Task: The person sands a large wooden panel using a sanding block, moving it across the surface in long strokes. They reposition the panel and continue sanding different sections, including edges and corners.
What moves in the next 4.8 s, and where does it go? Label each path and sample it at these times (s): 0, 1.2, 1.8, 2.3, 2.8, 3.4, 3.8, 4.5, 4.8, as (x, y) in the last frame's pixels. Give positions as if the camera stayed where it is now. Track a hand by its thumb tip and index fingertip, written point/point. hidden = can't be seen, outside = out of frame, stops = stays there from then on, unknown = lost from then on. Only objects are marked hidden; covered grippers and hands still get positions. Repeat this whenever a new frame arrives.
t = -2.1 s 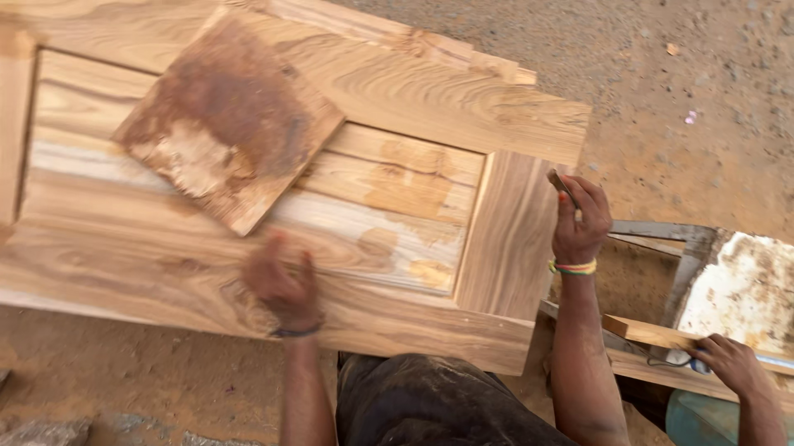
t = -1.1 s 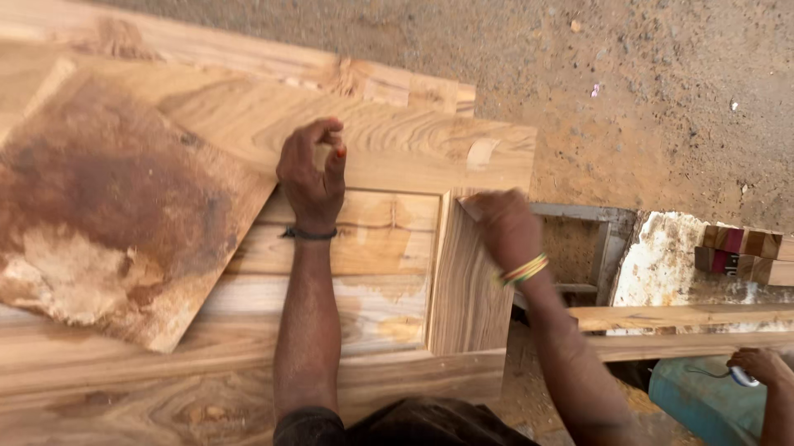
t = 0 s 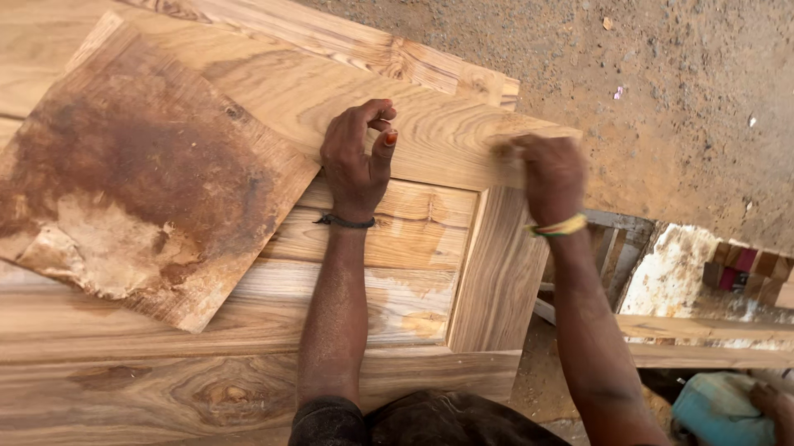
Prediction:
small flat putty scraper: (504, 150) (546, 177) (512, 157) (575, 164) (500, 143) (573, 158) (500, 127) (525, 180) (497, 194)
left hand: (394, 130)/(386, 106) (402, 129)/(390, 105) (417, 148)/(400, 119) (438, 160)/(410, 127) (435, 163)/(410, 129) (434, 169)/(411, 133) (427, 164)/(406, 127) (422, 167)/(403, 125) (417, 168)/(399, 129)
right hand: (522, 140)/(513, 144) (554, 173)/(543, 173) (523, 169)/(505, 165) (589, 177)/(571, 173) (509, 146)/(491, 150) (592, 169)/(572, 164) (517, 127)/(502, 125) (531, 184)/(522, 182) (502, 205)/(496, 186)

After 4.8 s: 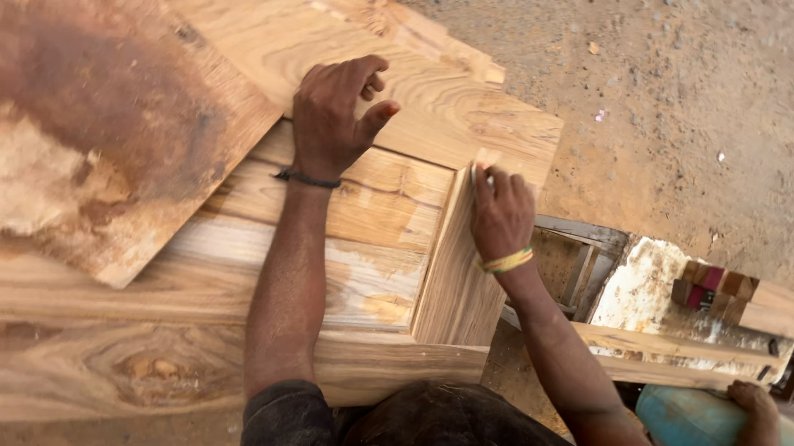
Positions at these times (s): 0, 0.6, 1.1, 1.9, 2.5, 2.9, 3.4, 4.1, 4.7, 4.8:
small flat putty scraper: (478, 172) (492, 195) (509, 195) (467, 121) (542, 169) (575, 170) (491, 116) (462, 166) (501, 176) (500, 189)
right hand: (481, 184)/(477, 163) (505, 195)/(499, 187) (514, 213)/(510, 191) (482, 127)/(467, 121) (553, 181)/(541, 187) (582, 183)/(570, 177) (500, 111)/(496, 111) (466, 168)/(461, 165) (505, 179)/(503, 173) (507, 185)/(502, 176)

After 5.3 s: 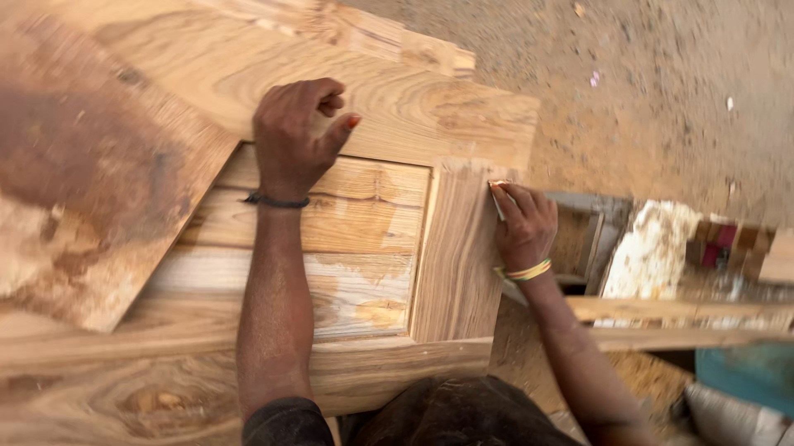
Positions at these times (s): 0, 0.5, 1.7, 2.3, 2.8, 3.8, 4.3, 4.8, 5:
small flat putty scraper: (498, 198) (512, 178) (433, 162) (521, 166) (535, 194) (431, 155) (436, 181) (66, 165) outside
left hand: (359, 115)/(341, 92) (360, 113)/(339, 94) (359, 120)/(344, 100) (360, 129)/(342, 110) (358, 127)/(339, 116) (324, 106)/(323, 99) (345, 97)/(340, 100) (378, 86)/(372, 54) (360, 68)/(367, 54)
right hand: (512, 203)/(498, 187) (534, 182)/(522, 169) (449, 166)/(426, 170) (529, 186)/(511, 185) (545, 187)/(532, 197) (437, 155)/(431, 149) (437, 183)/(430, 176) (104, 177)/(59, 177) outside

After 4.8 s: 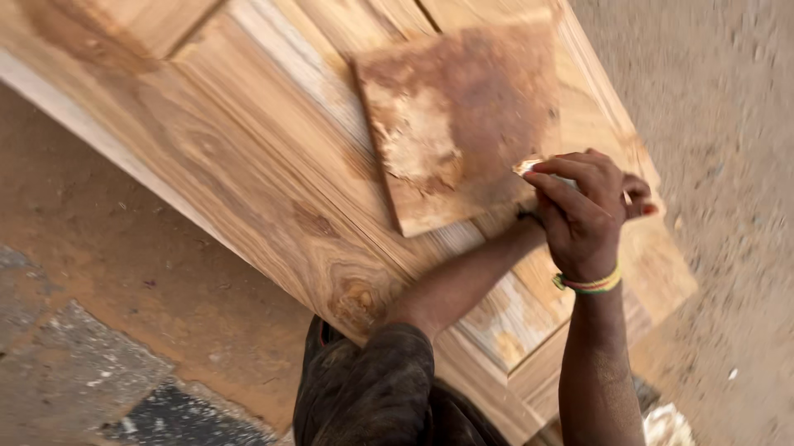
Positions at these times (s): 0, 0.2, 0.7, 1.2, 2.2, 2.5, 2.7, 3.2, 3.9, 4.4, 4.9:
small flat putty scraper: (531, 168) (444, 136) (469, 185) (571, 323) (499, 349) (518, 366) (501, 382) (541, 361) (507, 344) (554, 375) (544, 377)
left hand: (637, 220)/(648, 201) (643, 206)/(639, 196) (646, 221)/(634, 206) (617, 196)/(603, 186) (634, 200)/(611, 187) (632, 200)/(610, 190) (627, 197)/(607, 187) (632, 200)/(610, 190) (638, 199)/(614, 189) (615, 203)/(601, 193) (496, 267)/(486, 245)
right hand: (536, 185)/(529, 174) (456, 150)/(445, 137) (494, 200)/(480, 182) (580, 337)/(577, 328) (493, 360)/(497, 355) (525, 373)/(521, 368) (508, 390)/(507, 384) (543, 368)/(547, 366) (511, 349)/(512, 343) (552, 383)/(560, 370) (547, 382)/(550, 369)

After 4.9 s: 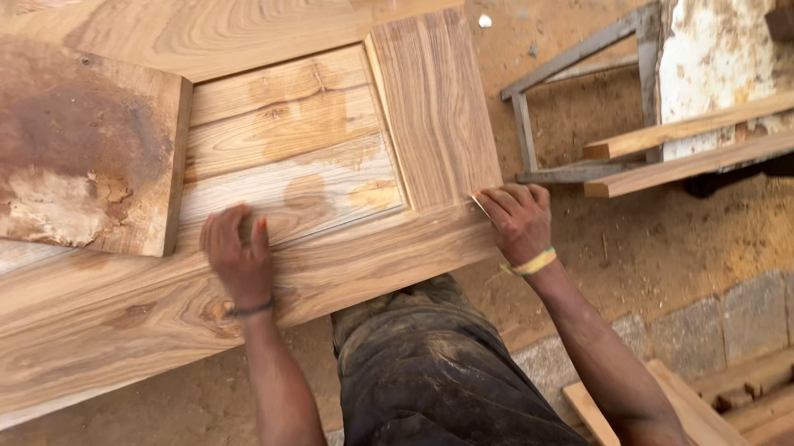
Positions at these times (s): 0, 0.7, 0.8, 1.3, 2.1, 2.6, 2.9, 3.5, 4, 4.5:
small flat putty scraper: (480, 204) (489, 205) (495, 191) (504, 191) (433, 192) (472, 175) (497, 173) (477, 196) (492, 166) (452, 218)
left hand: (262, 211)/(247, 205) (258, 249)/(245, 253) (258, 248)/(247, 254) (260, 247)/(248, 254) (262, 266)/(238, 250) (315, 357)/(303, 341) (393, 343)/(392, 340) (376, 333)/(383, 335) (340, 335)/(341, 333) (342, 341)/(348, 339)
right hand: (491, 204)/(477, 192) (504, 206)/(489, 199) (505, 192)/(493, 184) (515, 197)/(505, 183) (447, 189)/(428, 190) (487, 172)/(472, 182) (515, 173)/(501, 177) (481, 193)/(462, 192) (505, 164)/(494, 164) (459, 217)/(451, 212)

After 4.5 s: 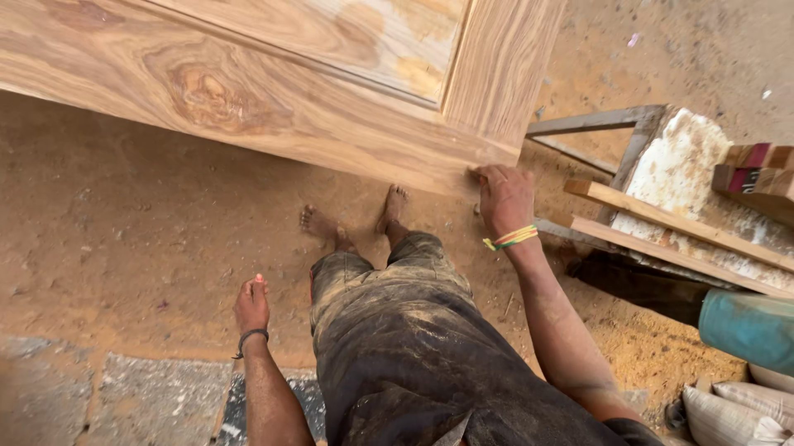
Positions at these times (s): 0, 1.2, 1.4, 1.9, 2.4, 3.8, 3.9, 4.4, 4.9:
small flat putty scraper: (476, 175) (465, 180) (501, 138) (450, 168) (491, 133) (509, 165) (503, 172) (459, 203) (478, 198)
left hand: (259, 274)/(261, 279) (260, 275)/(260, 279) (259, 277)/(259, 282) (256, 263)/(260, 271) (256, 258)/(261, 263) (254, 246)/(257, 253) (249, 247)/(253, 257) (245, 240)/(250, 248) (256, 246)/(260, 258)
right hand: (484, 175)/(478, 169) (476, 183)/(465, 167) (503, 137)/(494, 132) (456, 168)/(447, 164) (495, 126)/(488, 135) (513, 167)/(508, 162) (508, 180)/(504, 169) (466, 215)/(462, 203) (491, 201)/(475, 187)

